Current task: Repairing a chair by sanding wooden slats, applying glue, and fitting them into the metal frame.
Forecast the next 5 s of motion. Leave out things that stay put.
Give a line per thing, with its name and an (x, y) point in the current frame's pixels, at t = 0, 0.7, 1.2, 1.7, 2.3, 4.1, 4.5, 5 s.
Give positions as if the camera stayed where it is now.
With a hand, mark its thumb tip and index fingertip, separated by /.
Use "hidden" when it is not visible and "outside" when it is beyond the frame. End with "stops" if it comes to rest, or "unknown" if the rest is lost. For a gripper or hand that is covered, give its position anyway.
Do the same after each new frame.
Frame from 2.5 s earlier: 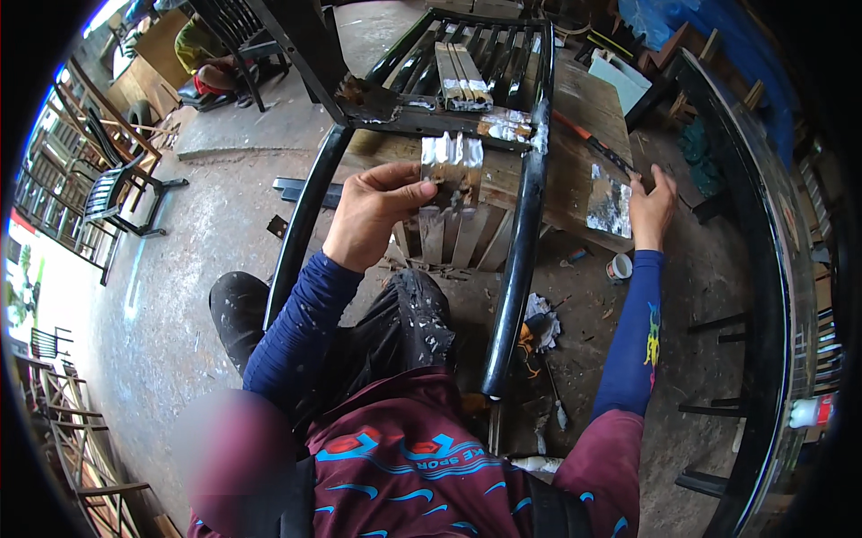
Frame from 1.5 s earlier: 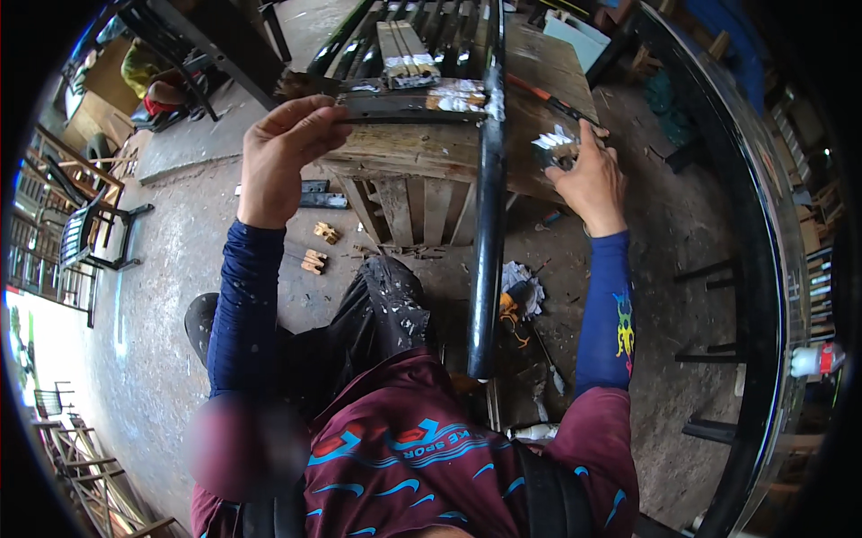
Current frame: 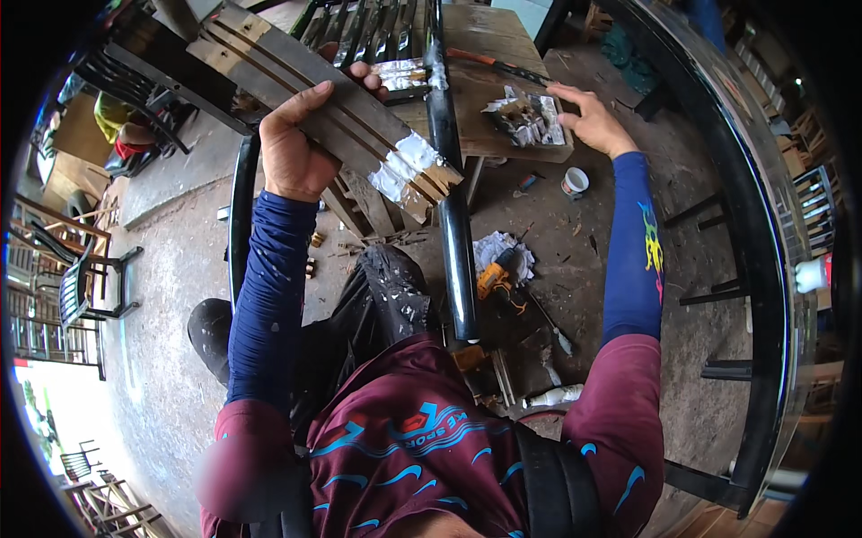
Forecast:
small wooden joint block with glued teeth: (523, 118) (515, 100) (471, 67) (388, 61) (343, 107) (316, 114) (348, 83) (427, 49)
long curved grooved wooden slat: (323, 108) (287, 106) (229, 118) (233, 167) (245, 195) outside outside outside
left hand: (324, 89)/(338, 49) (291, 87)/(300, 55) (246, 103)/(235, 73) (236, 160)/(234, 128) (260, 204)/(275, 148) (331, 150)/(299, 97) (370, 107)/(343, 59) (418, 78)/(422, 28)
right hand: (558, 120)/(550, 88) (540, 132)/(565, 60) (502, 88)/(496, 10) (416, 66)/(400, 6) (359, 143)/(385, 55) outside/(499, 14) (456, 5)/(475, 18) (470, 11)/(489, 32)

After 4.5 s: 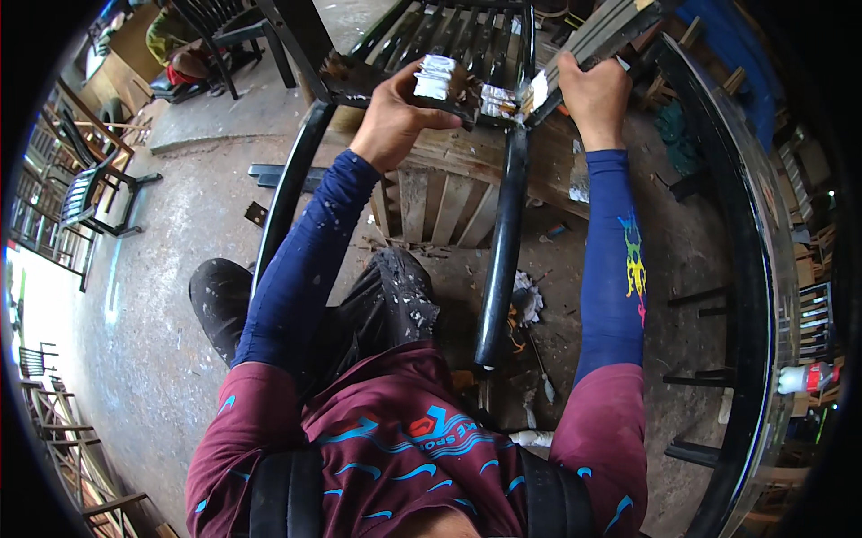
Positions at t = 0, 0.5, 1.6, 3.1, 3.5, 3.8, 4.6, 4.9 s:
small wooden joint block with glued teeth: (443, 89) (520, 83) (521, 90) (526, 95) (523, 96) (519, 92) (482, 91) (480, 87)
long curved grooved wooden slat: (593, 43) (600, 51) (602, 56) (613, 37) (600, 54) (563, 86) (524, 61) (524, 61)
left hand: (458, 120)/(445, 63) (505, 107)/(521, 60) (503, 105)/(520, 72) (500, 110)/(509, 85) (497, 109)/(491, 85) (496, 114)/(494, 90) (471, 97)/(493, 63) (471, 96)/(486, 62)
right hand: (564, 53)/(575, 71) (572, 63)/(581, 87) (573, 64)/(590, 81) (564, 55)/(557, 79) (560, 59)/(555, 74) (552, 56)/(547, 83) (482, 214)/(503, 179) (476, 218)/(503, 182)

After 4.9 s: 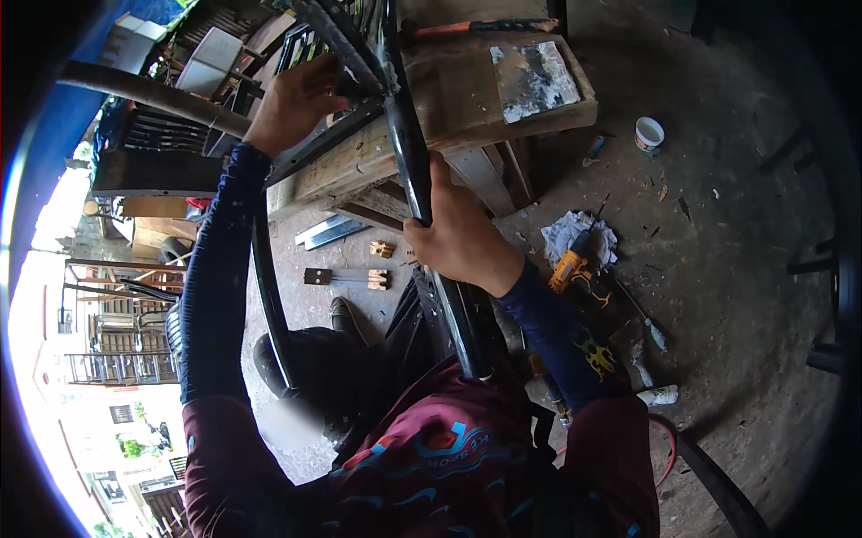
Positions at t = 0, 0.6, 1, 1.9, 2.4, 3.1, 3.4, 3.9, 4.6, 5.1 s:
small wooden joint block with glued teeth: (350, 83) (340, 102) (338, 85) (347, 81) (346, 86) (365, 82) (361, 83) (344, 88) (366, 82) (336, 96)
long curved grooved wooden slat: (339, 38) (339, 38) (305, 7) outside outside outside outside (333, 43) outside outside
left hand: (344, 101)/(337, 58) (334, 121)/(334, 63) (331, 125)/(331, 67) (335, 118)/(333, 65) (325, 128)/(325, 95) (343, 128)/(341, 70) (341, 124)/(339, 71) (340, 133)/(338, 94) (345, 131)/(347, 64) (348, 170)/(341, 165)
right hand: (414, 218)/(423, 159) (386, 229)/(420, 187) (321, 84)/(317, 47) (321, 76)/(330, 44) (342, 82)/(349, 51) (361, 86)/(369, 50) (355, 81)/(368, 55) (351, 89)/(362, 59) (366, 89)/(368, 63) (379, 87)/(377, 55)

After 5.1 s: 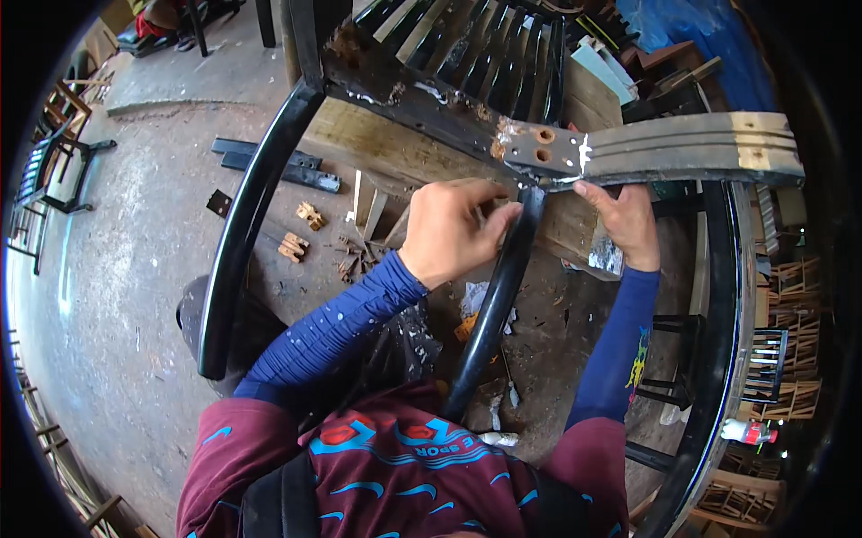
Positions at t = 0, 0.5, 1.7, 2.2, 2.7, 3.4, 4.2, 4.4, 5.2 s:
small wooden joint block with glued teeth: (545, 148) (545, 148) (543, 145) (508, 136) (495, 130) (523, 142) (536, 148) (538, 143) (527, 136)
long curved grooved wooden slat: (690, 148) (691, 154) (665, 155) (660, 164) (660, 164) (660, 164) (686, 131) (679, 131) (675, 110)
left hand: (505, 216)/(503, 206) (440, 98)/(445, 69) (499, 149)/(526, 122) (480, 139)/(524, 108) (472, 140)/(500, 102) (491, 156)/(526, 122) (495, 158)/(531, 112) (497, 160)/(530, 116) (490, 161)/(526, 112)
right hand: (577, 186)/(587, 156) (583, 192)/(600, 166) (569, 179)/(576, 159) (626, 187)/(646, 176) (501, 252)/(533, 215) (568, 218)/(612, 185) (550, 173)/(565, 144) (551, 176)/(563, 153) (619, 150)/(638, 108)

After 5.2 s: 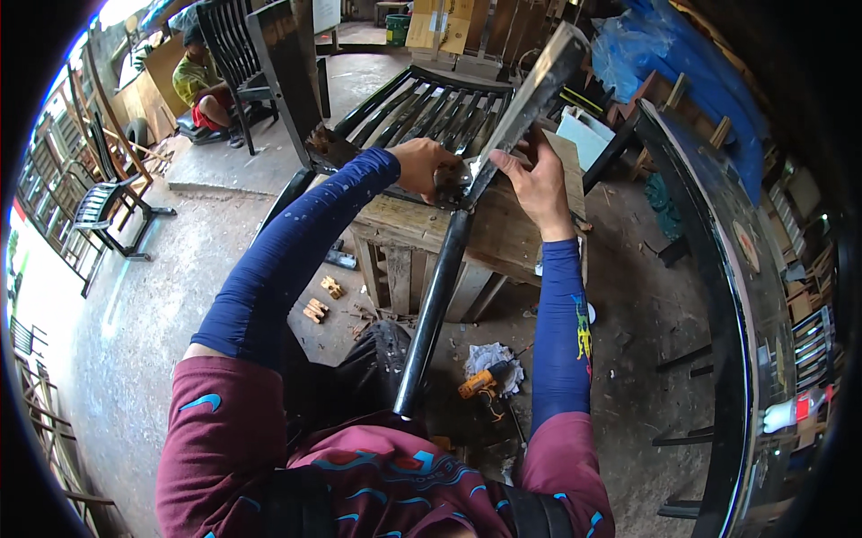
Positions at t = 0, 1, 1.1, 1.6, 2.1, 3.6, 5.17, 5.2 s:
small wooden joint block with glued teeth: (454, 180) (425, 178) (424, 176) (434, 182) (462, 178) stops
long curved grooved wooden slat: (528, 105) (490, 122) (490, 122) (490, 122) (526, 102) (558, 197) (572, 184) (571, 182)
left hand: (429, 204)/(456, 166) (414, 191)/(445, 155) (413, 191)/(444, 157) (421, 195)/(446, 158) (445, 203)/(458, 167) stops
right hand: (493, 154)/(516, 123) (473, 262)/(471, 286) (482, 260)/(479, 277) (501, 292)/(500, 304) (486, 178)/(541, 140) (589, 180)/(576, 155) (597, 169)/(568, 155) (597, 172)/(572, 152)

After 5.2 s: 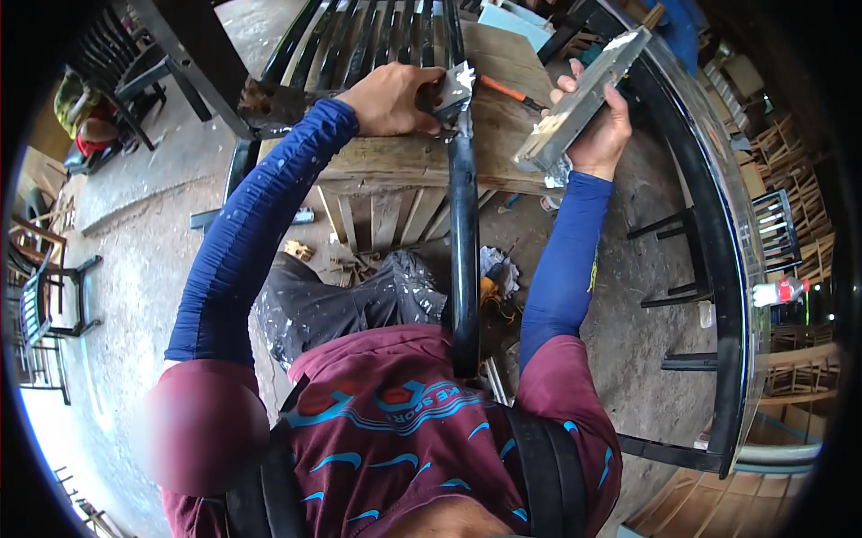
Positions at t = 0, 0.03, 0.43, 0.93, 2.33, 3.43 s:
small wooden joint block with glued teeth: (450, 93) (450, 92) (452, 92) (453, 94) (471, 104) (477, 108)
long curved grooved wooden slat: (586, 100) (587, 97) (601, 88) (577, 46) (579, 48) (585, 52)
left hand: (434, 128)/(442, 75) (434, 128)/(442, 74) (434, 127)/(442, 73) (436, 124)/(438, 88) (434, 130)/(437, 91) (441, 129)/(439, 101)
right hand: (617, 89)/(569, 65) (618, 92)/(575, 64) (633, 100)/(604, 50) (561, 63)/(548, 27) (498, 98)/(504, 65) (495, 98)/(507, 58)

